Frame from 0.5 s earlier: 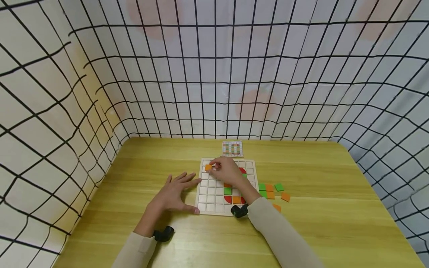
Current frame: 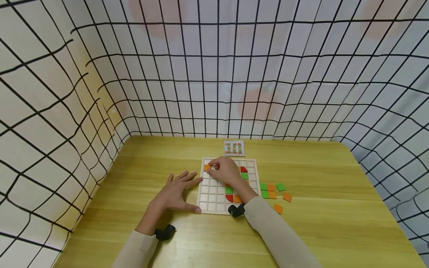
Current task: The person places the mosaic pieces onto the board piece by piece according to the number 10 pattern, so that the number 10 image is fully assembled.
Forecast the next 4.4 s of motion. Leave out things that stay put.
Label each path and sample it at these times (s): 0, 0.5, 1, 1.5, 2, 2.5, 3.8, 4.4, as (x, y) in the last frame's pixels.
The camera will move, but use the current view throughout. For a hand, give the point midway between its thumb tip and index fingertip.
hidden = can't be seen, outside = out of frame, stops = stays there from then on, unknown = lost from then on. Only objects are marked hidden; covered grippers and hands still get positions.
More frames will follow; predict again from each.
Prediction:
green square tile: (281, 187) (281, 187) (281, 187) (281, 187) (281, 187) (282, 185) (275, 177) (249, 170)
right hand: (210, 167) (211, 167) (225, 167) (259, 172) (281, 179) (284, 179) (277, 178) (251, 172)

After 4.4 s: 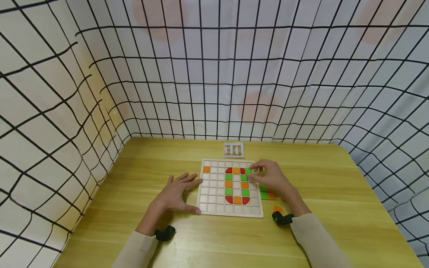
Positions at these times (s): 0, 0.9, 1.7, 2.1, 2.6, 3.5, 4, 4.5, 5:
green square tile: (249, 171) (215, 168) stops
orange square tile: (286, 198) (286, 198) (286, 198) (286, 198) (286, 198) (286, 198) (287, 196) (286, 194) (276, 187)
right hand: (251, 173) (218, 169) (216, 169) (221, 170) (252, 176) (287, 195) (289, 196) (288, 195) (278, 189)

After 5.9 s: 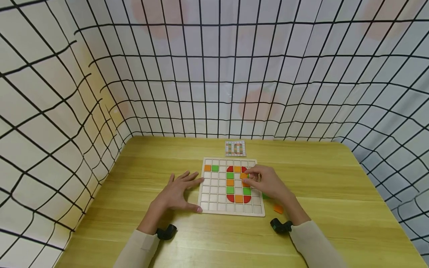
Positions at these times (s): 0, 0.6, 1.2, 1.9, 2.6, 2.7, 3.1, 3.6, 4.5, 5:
orange square tile: (244, 176) (220, 173) (215, 174) stops
green square tile: (265, 186) (265, 186) (265, 186) (265, 186) (265, 186) (265, 186) (265, 186) (269, 181) (269, 180) (260, 177)
right hand: (246, 178) (222, 174) (218, 174) (220, 174) (254, 178) (259, 179) (269, 181) (274, 178) (272, 181) (263, 179)

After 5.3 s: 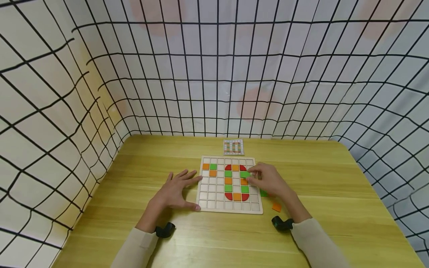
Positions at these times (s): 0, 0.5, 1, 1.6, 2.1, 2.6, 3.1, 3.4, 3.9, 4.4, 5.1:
green square tile: (247, 175) (222, 176) (213, 180) stops
orange square tile: (274, 184) (274, 184) (274, 184) (274, 184) (274, 184) (274, 184) (274, 184) (279, 183) (279, 184) (276, 182) (253, 177)
right hand: (249, 176) (225, 179) (217, 180) (216, 181) (222, 178) (250, 178) (276, 182) (279, 183) (281, 184) (279, 182) (255, 179)

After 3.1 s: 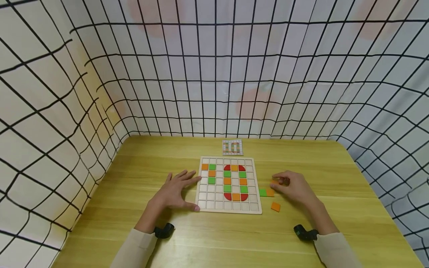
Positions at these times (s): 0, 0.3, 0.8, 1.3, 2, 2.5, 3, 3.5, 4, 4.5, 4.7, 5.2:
orange square tile: (274, 184) (277, 182) (277, 184) (274, 181) (251, 177) (226, 181) (213, 186) stops
right hand: (274, 181) (278, 182) (279, 184) (278, 182) (254, 179) (229, 183) (216, 187) (214, 188) (221, 184) (240, 183) (250, 183) (263, 190)

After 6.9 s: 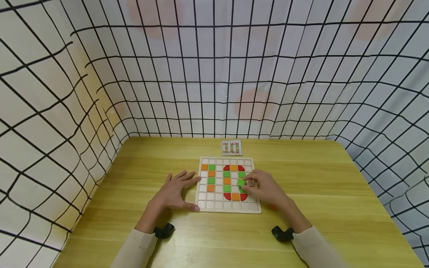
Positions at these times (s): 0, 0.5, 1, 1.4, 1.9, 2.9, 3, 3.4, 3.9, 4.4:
green square tile: (241, 182) (218, 189) (212, 194) stops
right hand: (245, 185) (223, 191) (215, 195) (214, 196) (224, 192) (270, 187) (272, 187) (275, 190) (275, 191) (269, 187)

